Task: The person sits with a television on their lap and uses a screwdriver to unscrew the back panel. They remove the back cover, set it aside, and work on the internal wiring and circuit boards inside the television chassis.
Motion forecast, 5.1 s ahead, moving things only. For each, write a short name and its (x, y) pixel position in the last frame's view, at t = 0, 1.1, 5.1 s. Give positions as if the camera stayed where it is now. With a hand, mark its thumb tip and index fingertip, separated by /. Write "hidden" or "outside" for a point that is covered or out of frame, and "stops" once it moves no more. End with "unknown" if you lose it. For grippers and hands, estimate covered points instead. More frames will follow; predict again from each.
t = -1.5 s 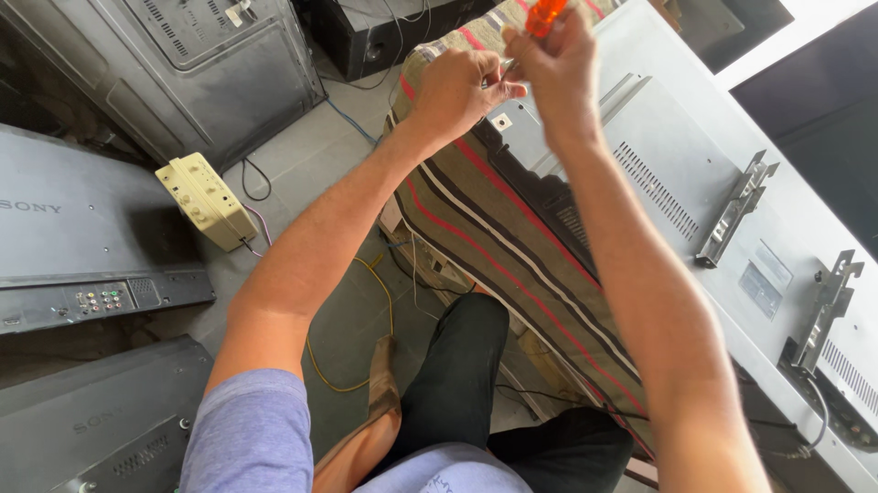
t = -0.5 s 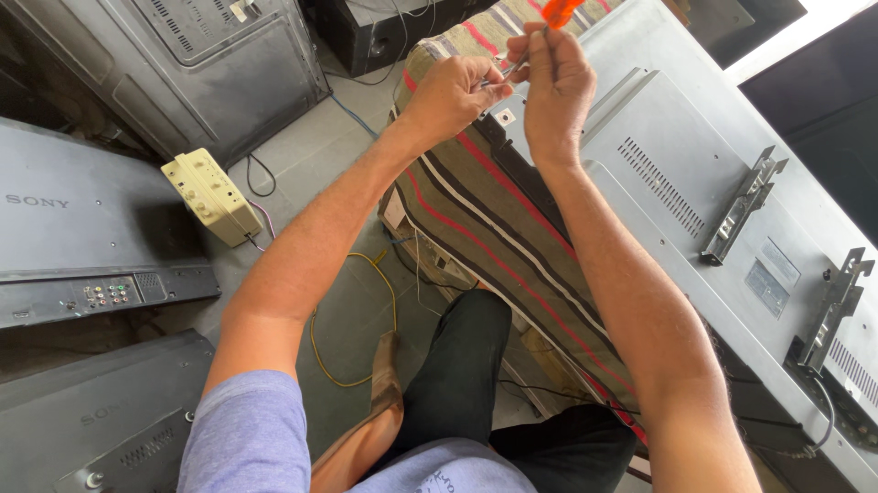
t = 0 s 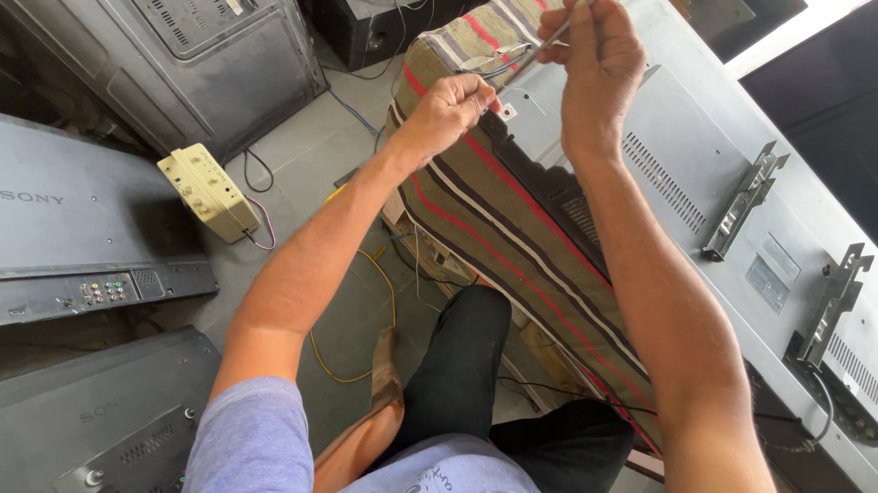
orange-handled screwdriver: (560, 30) (583, 66) (673, 28)
left hand: (493, 91)/(497, 112) (512, 114)/(522, 117) (651, 82)/(617, 82)
right hand: (582, 7)/(563, 10) (556, 73)/(563, 79) unknown

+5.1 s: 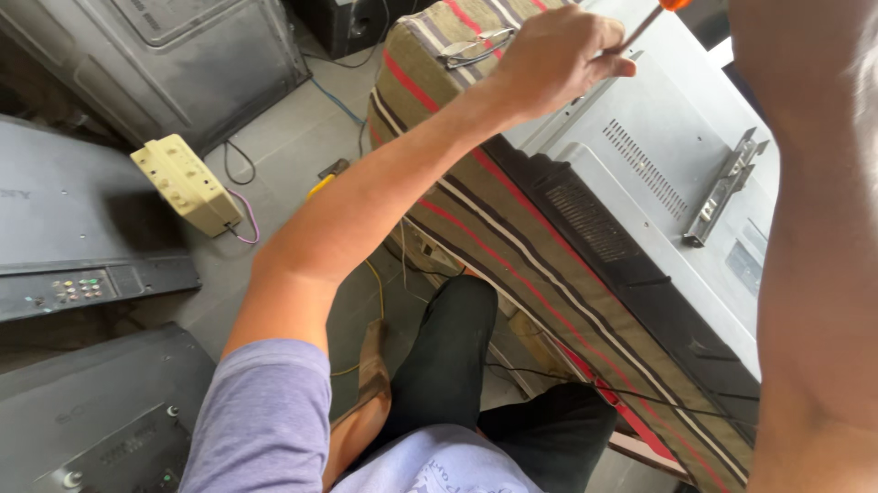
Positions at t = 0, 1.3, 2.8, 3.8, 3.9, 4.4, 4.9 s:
orange-handled screwdriver: (656, 12) (646, 43) (652, 35) (693, 26) (694, 24) (683, 17) (654, 13)
left hand: (634, 68)/(600, 68) (632, 74)/(614, 73) (597, 96)/(591, 99) (591, 98)/(580, 97) (590, 98)/(579, 98) (597, 27)/(594, 44) (564, 47)/(539, 82)

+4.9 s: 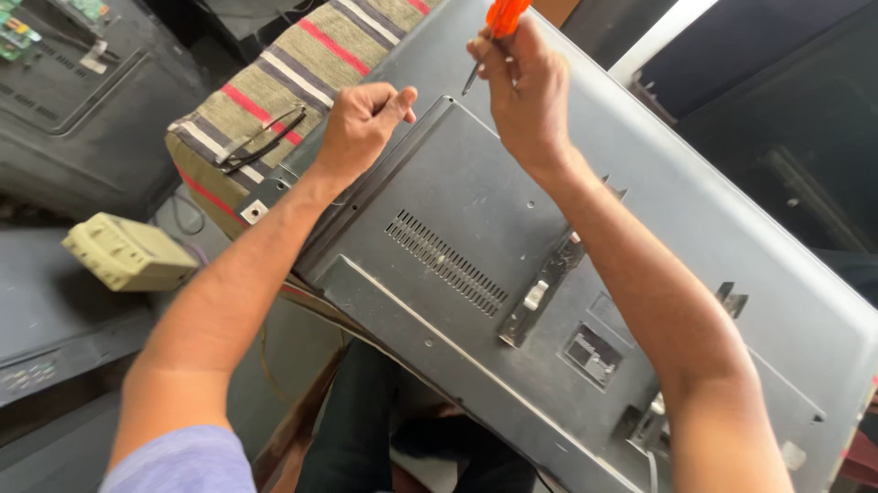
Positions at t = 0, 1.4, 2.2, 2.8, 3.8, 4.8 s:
orange-handled screwdriver: (497, 33) (482, 109) (492, 85) (497, 95) (484, 87) (480, 98)
left hand: (410, 86)/(400, 123) (470, 131)/(473, 128) (478, 108)/(470, 108) (500, 99)/(492, 102) (482, 124)/(469, 129) (481, 127)/(464, 132)
right hand: (485, 35)/(489, 30) (468, 112)/(475, 104) (492, 56)/(524, 54) (517, 72)/(520, 54) (487, 86)/(505, 59) (469, 71)/(491, 25)

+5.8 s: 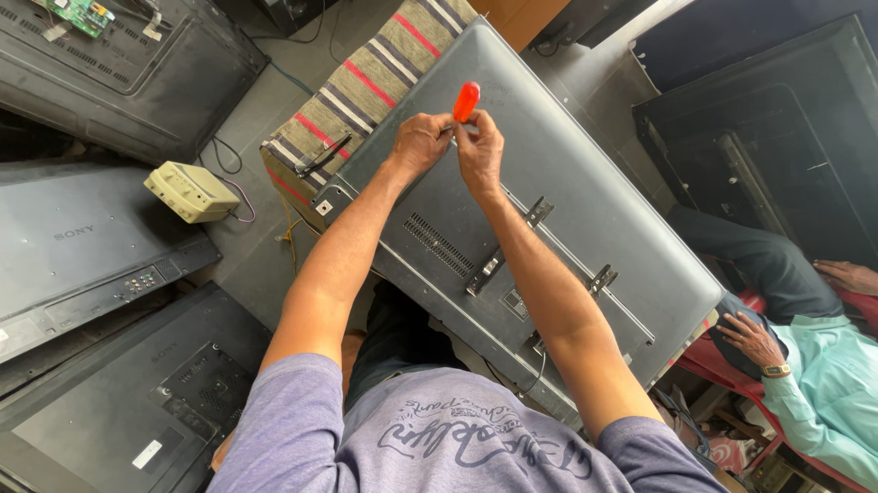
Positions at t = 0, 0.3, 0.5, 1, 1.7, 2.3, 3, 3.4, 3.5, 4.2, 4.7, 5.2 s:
orange-handled screwdriver: (462, 112) (467, 118) (469, 119) (490, 120) (394, 133) (367, 148) (373, 152) (361, 171) (363, 167) (339, 159) (333, 163) (328, 164)
left hand: (457, 127)/(456, 122) (458, 128)/(453, 125) (447, 115)/(449, 116) (434, 118)/(444, 125) (323, 139)/(324, 167) (356, 165)/(357, 158) (360, 168)/(362, 165) (358, 175)/(357, 162) (357, 175)/(358, 165) (354, 168)/(350, 170) (346, 169)/(344, 175) (344, 174)/(348, 172)
right hand: (453, 119)/(457, 116) (454, 126)/(456, 121) (454, 127)/(456, 120) (464, 125)/(463, 115) (375, 149)/(374, 144) (358, 159)/(356, 154) (357, 166)/(355, 161) (348, 177)/(344, 166) (341, 177)/(343, 155) (353, 167)/(350, 151) (345, 168)/(325, 152) (319, 184)/(307, 154)

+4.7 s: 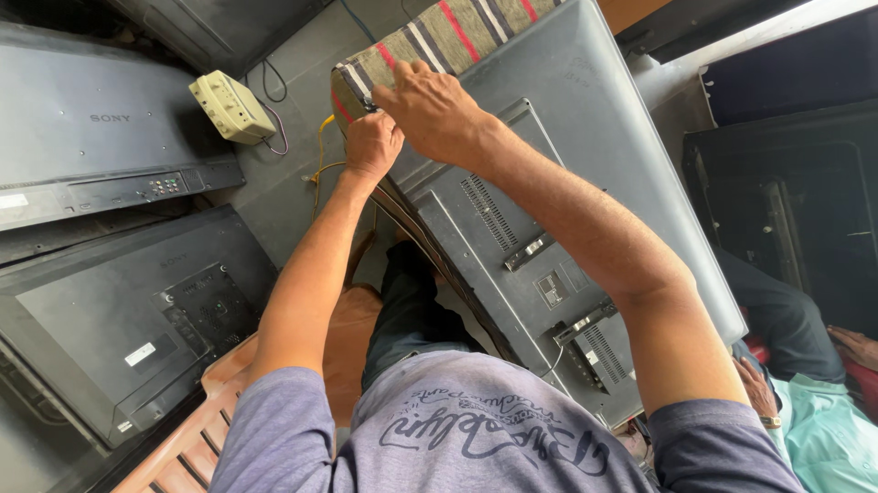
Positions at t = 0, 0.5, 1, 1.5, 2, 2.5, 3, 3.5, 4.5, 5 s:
orange-handled screwdriver: (395, 107) (391, 107) (392, 108) (393, 103) (448, 96) (600, 186) (607, 215) (578, 205) (572, 169) (563, 173)
left hand: (402, 119)/(398, 125) (399, 123)/(403, 123) (396, 122)/(394, 123) (398, 120)/(396, 119) (389, 114)/(400, 121) (506, 165)/(513, 175) (516, 158)/(527, 161) (532, 177)/(537, 175) (550, 178)/(540, 180) (543, 178)/(533, 181)
right hand: (411, 112)/(395, 91) (382, 122)/(378, 87) (389, 114)/(397, 107) (396, 113)/(395, 108) (437, 110)/(430, 99) (580, 181)/(590, 164) (592, 199)/(599, 195) (562, 192)/(571, 189) (587, 184)/(590, 171) (582, 189)/(583, 181)

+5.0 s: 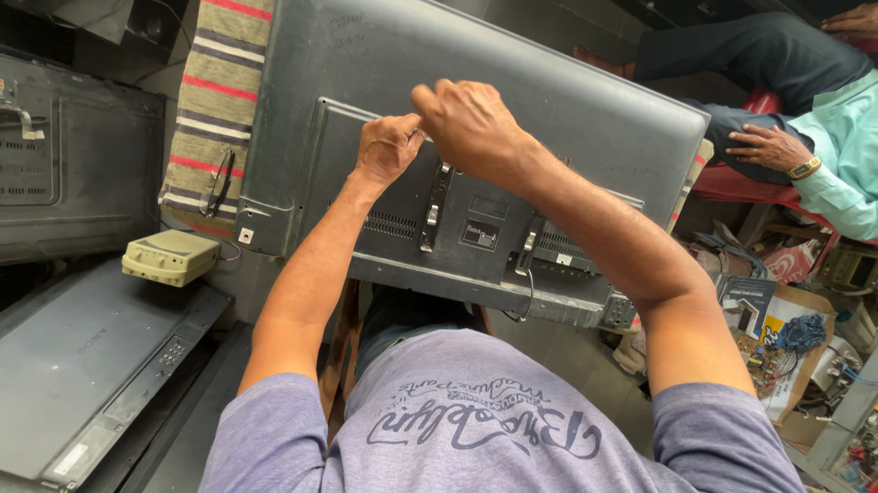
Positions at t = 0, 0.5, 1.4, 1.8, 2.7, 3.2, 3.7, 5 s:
orange-handled screwdriver: (427, 115) (423, 117) (432, 122) (439, 124) (558, 154) (531, 160) (514, 150) (512, 150)
left hand: (422, 127)/(416, 136) (425, 126)/(421, 129) (426, 131)/(427, 124) (416, 129)/(416, 128) (481, 141)/(490, 151) (494, 158)/(498, 156) stops
right hand: (443, 124)/(438, 115) (418, 122)/(415, 96) (420, 127)/(421, 114) (425, 126)/(423, 118) (530, 152)/(523, 139) (514, 157)/(515, 150) (501, 152)/(500, 146) (521, 158)/(523, 145)

